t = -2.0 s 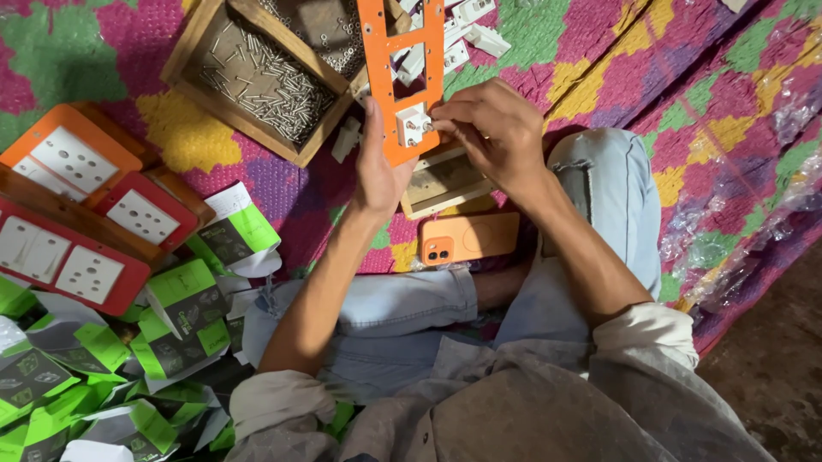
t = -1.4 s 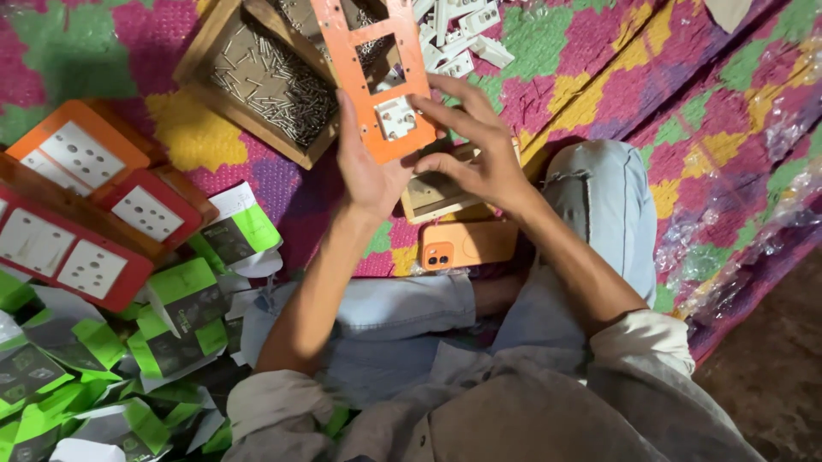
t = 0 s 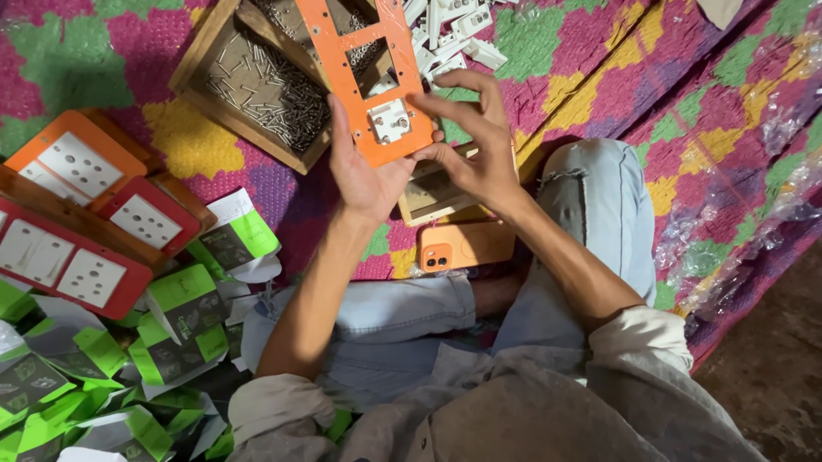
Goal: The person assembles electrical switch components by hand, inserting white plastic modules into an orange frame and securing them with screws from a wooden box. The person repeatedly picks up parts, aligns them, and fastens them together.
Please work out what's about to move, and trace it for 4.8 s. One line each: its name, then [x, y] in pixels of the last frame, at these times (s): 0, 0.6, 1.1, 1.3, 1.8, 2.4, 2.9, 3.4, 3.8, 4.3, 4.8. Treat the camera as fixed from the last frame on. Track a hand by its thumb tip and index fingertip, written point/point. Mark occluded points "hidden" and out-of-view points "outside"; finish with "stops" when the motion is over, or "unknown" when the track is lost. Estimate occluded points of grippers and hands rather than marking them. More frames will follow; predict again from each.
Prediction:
orange switch plate frame: [369, 64] [368, 64] [368, 66] [369, 64] [394, 69] [388, 63] [402, 51] [468, 61] [464, 62] [468, 63] [431, 80]
left hand: [325, 104]/[401, 87] [322, 100]/[389, 81] [323, 101]/[392, 82] [323, 102]/[394, 81] [407, 150]/[376, 83] [421, 119]/[406, 83] [430, 113]/[422, 82] [462, 135]/[457, 106] [461, 134]/[451, 101] [462, 128]/[452, 106] [448, 132]/[443, 101]
right hand: [414, 156]/[422, 113] [414, 157]/[422, 122] [416, 157]/[420, 119] [414, 156]/[424, 117] [407, 186]/[410, 109] [449, 113]/[437, 73] [479, 85]/[471, 71] [275, 92]/[230, 71] [290, 82]/[273, 74] [277, 95]/[256, 70] [488, 80]/[503, 57]

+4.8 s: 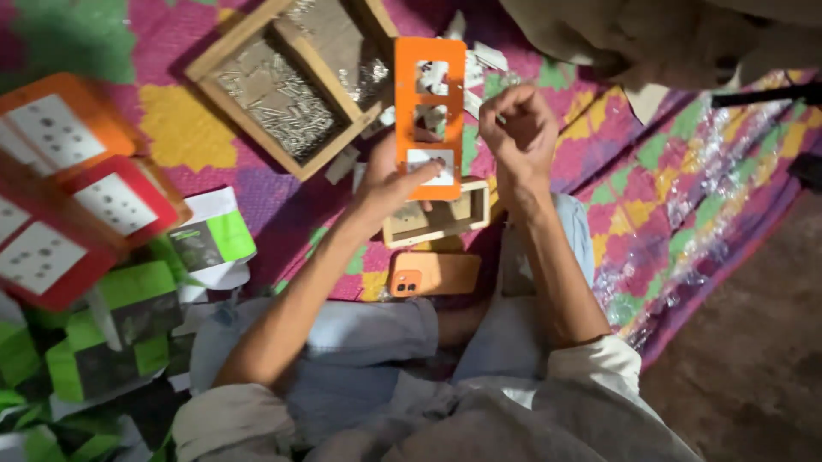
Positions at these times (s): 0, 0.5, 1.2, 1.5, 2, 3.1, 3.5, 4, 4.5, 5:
orange switch plate frame: [429, 119] [430, 120] [427, 107] [409, 96] [418, 128] [427, 134] [443, 204] [432, 195] [430, 194] [425, 180]
left hand: [439, 167]/[435, 140] [439, 171]/[432, 146] [436, 161]/[429, 135] [429, 151]/[416, 123] [452, 197]/[451, 137] [432, 153]/[427, 121] [431, 154]/[453, 162] [417, 147]/[441, 157] [418, 141]/[452, 157] [407, 137]/[443, 143]
right hand: [485, 127]/[500, 111] [460, 170]/[476, 154] [449, 164]/[467, 149] [447, 152]/[445, 146] [491, 136]/[481, 134] [445, 88]/[435, 67] [362, 77]/[334, 60] [378, 61]/[342, 65] [352, 73]/[346, 60] [482, 148]/[482, 138]

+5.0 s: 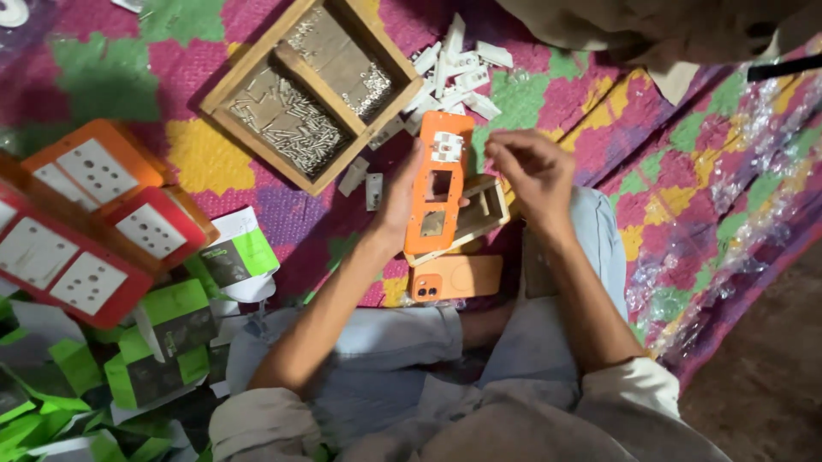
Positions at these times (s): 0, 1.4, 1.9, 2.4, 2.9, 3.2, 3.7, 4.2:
orange switch plate frame: [438, 184] [432, 179] [422, 173] stops
left hand: [416, 142]/[454, 144] [400, 138]/[449, 141] [385, 130]/[441, 131] [386, 131]/[440, 131] [382, 131]/[435, 132] stops
right hand: [493, 147]/[492, 136] [450, 165]/[469, 132] [443, 170]/[450, 145] [444, 169]/[456, 138] [441, 167]/[456, 147] [439, 166]/[454, 138] [439, 171]/[452, 135] [437, 169]/[449, 133]

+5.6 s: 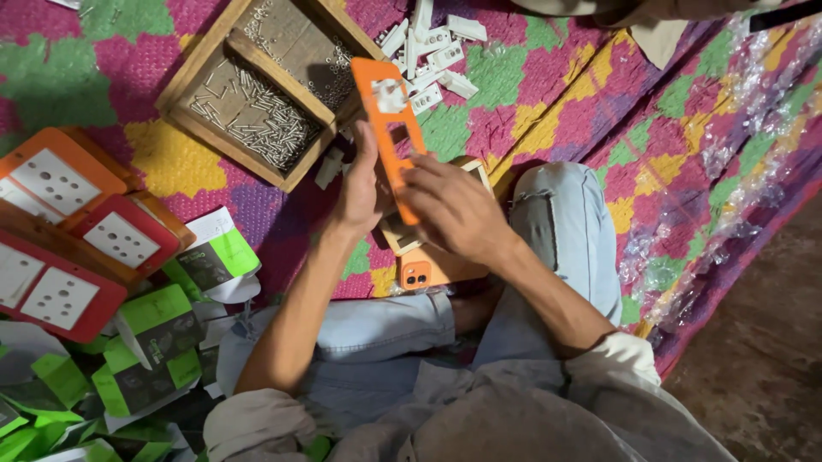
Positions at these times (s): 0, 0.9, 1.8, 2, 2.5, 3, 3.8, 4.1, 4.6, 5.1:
orange switch plate frame: [397, 139] [445, 184] [445, 189] [440, 173] [425, 132] [427, 130] [435, 148] [432, 148] [447, 140] [447, 146]
narrow white switch module: hidden hidden [439, 103] [459, 97] [465, 131] [441, 148] [430, 151] [425, 150] [435, 149] [442, 149]
left hand: [355, 130]/[397, 133] [432, 179]/[421, 155] [438, 181]/[424, 167] [432, 167]/[417, 153] [403, 135]/[394, 121] [400, 134]/[394, 123] [397, 137]/[399, 129] [411, 144]/[405, 131] [427, 149]/[419, 133] [439, 157]/[425, 149]
right hand: [413, 210]/[409, 187] [493, 105]/[490, 98] [435, 119]/[442, 87] [460, 103]/[452, 78] [468, 147]/[464, 112] [461, 150]/[462, 118] [432, 171]/[442, 136] [422, 176]/[434, 140] [391, 148]/[386, 131] [295, 137]/[273, 124]

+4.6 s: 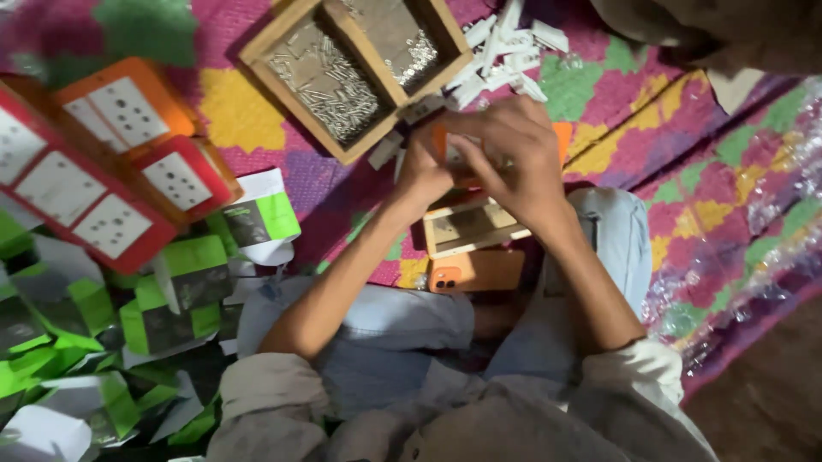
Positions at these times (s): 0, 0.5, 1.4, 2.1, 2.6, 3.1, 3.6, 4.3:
left hand: [479, 151]/[474, 133] [489, 161]/[475, 151] [483, 160]/[469, 126] [488, 165]/[479, 132] [488, 169]/[486, 134] [482, 166]/[478, 130] [490, 169]/[465, 95] [505, 193]/[499, 125]
right hand: [458, 141]/[458, 124] [359, 114]/[340, 97] [504, 124]/[520, 119] [491, 151]/[504, 141] [489, 148]/[522, 131] [496, 150]/[510, 131] [553, 112]/[546, 121] [576, 113]/[567, 128]

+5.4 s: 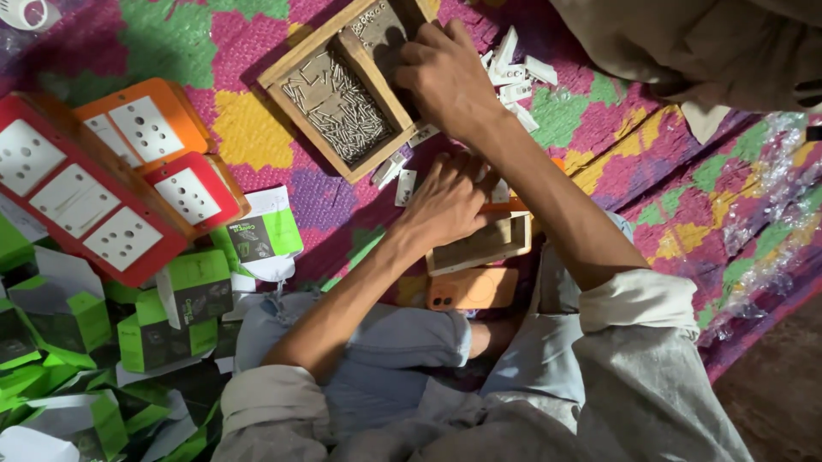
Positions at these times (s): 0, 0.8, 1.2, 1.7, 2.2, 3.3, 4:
orange switch plate frame: [511, 193] [472, 118] [479, 128] [482, 129] [487, 133] [465, 114] [463, 113]
narrow white switch module: [500, 190] [468, 136] [475, 147] [478, 147] [482, 148] [464, 132] [460, 131]
left hand: [487, 223]/[489, 172] [433, 128]/[480, 129] [437, 135]/[482, 140] [441, 134]/[487, 143] [445, 137]/[491, 144] [422, 124]/[473, 124] [416, 122]/[470, 122]
right hand: [416, 82]/[402, 78] [521, 165]/[522, 150] [495, 161]/[498, 147] [494, 160]/[503, 149] [491, 158]/[500, 153] [473, 176]/[487, 144] [475, 167]/[495, 153]

